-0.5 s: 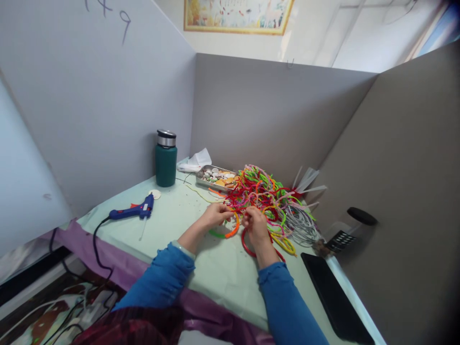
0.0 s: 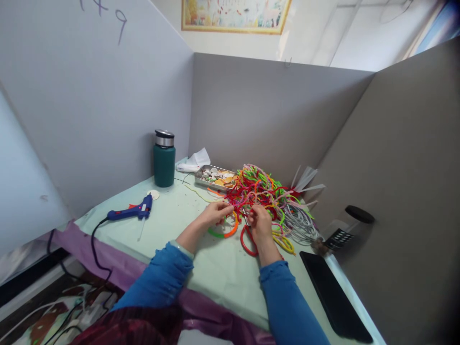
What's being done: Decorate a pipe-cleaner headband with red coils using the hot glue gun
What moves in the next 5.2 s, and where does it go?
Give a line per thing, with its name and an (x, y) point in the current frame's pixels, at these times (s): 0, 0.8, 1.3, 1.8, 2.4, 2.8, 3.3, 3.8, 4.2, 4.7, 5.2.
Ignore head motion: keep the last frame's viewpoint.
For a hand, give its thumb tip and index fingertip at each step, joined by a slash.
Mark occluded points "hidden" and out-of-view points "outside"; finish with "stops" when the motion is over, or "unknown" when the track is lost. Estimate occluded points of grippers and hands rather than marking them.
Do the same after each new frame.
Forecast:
red pipe cleaner: (240, 211) (241, 213) (239, 206) (231, 209) stops
left hand: (235, 208)/(233, 213) (236, 218)/(232, 225) (229, 201)/(225, 212) (232, 202)/(228, 216) (236, 214)/(229, 220) (234, 212)/(230, 217) (235, 214)/(230, 218) (233, 211)/(229, 213) stops
right hand: (253, 207)/(254, 211) (261, 206)/(264, 213) (255, 206)/(257, 209) (234, 212)/(231, 214) (236, 212)/(233, 213) (236, 212)/(234, 212) (236, 212)/(234, 212) (236, 211)/(234, 211) (233, 212)/(231, 214) stops

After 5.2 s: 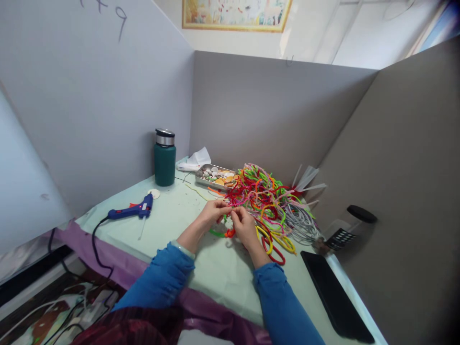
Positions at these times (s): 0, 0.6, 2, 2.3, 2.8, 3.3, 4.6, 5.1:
red pipe cleaner: (231, 210) (232, 209) (228, 216) stops
left hand: (234, 208)/(230, 211) (235, 208)/(232, 211) (234, 213)/(232, 215) (234, 214)/(233, 218) (235, 212)/(236, 218) (235, 214)/(236, 220) stops

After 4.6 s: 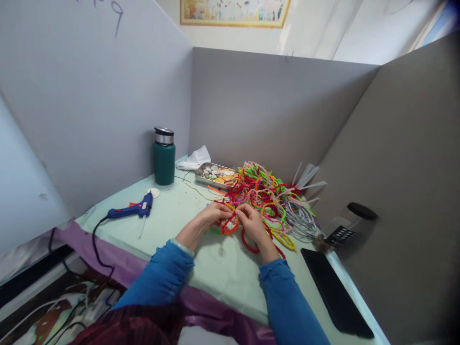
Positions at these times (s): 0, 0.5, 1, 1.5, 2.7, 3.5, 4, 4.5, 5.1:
red pipe cleaner: (230, 217) (230, 217) (230, 216) (234, 216) (234, 212) (228, 207) (232, 206) stops
left hand: (235, 216)/(234, 218) (237, 216)/(233, 219) (237, 214)/(233, 217) (236, 214)/(234, 217) (237, 212)/(234, 213) (227, 199)/(226, 198) (231, 204)/(229, 202) (234, 210)/(233, 210) (234, 209)/(231, 208)
right hand: (237, 211)/(236, 214) (236, 211)/(236, 214) (238, 208)/(237, 211) (239, 208)/(238, 213) (238, 207)/(238, 210) (229, 213)/(228, 223) (236, 208)/(234, 213) (239, 207)/(242, 216) (238, 208)/(238, 213)

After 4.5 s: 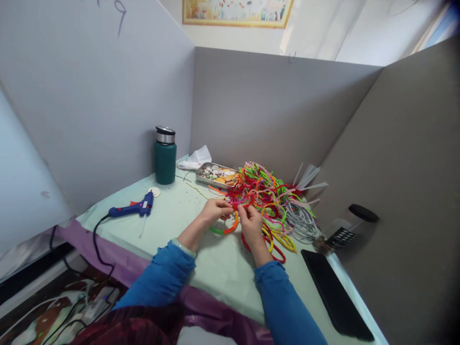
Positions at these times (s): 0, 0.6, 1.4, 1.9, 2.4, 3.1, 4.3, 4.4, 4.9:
right hand: (240, 207)/(242, 216) (238, 208)/(238, 213) (235, 211)/(233, 209) (235, 209)/(236, 209) stops

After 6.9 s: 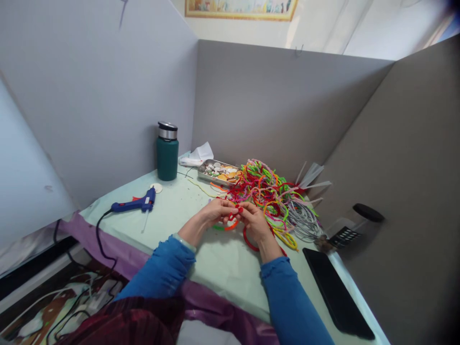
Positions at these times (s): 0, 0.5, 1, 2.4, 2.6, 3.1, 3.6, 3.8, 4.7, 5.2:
red pipe cleaner: (239, 210) (237, 205) (235, 208) (231, 205) (231, 206) (234, 203) (234, 205) (236, 205) stops
left hand: (240, 211)/(236, 213) (238, 207)/(236, 210) (237, 213)/(234, 219) (235, 203)/(231, 206) (234, 201)/(231, 203) (236, 205)/(232, 209) (236, 208)/(232, 211) (237, 208)/(235, 211) (237, 212)/(235, 217) (236, 211)/(236, 215)
right hand: (240, 209)/(240, 207) (240, 205)/(236, 205) (238, 207)/(236, 210) (234, 210)/(230, 209) (234, 210)/(233, 207) (235, 209)/(235, 202) (236, 208)/(238, 208) (239, 207)/(239, 207) (240, 207)/(240, 209) (241, 206)/(241, 206)

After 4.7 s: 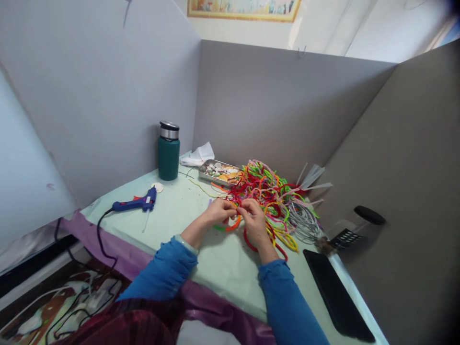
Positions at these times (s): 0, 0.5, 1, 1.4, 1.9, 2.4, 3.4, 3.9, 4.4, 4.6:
left hand: (238, 213)/(236, 218) (237, 212)/(237, 216) (236, 208)/(235, 211) (237, 203)/(234, 206) stops

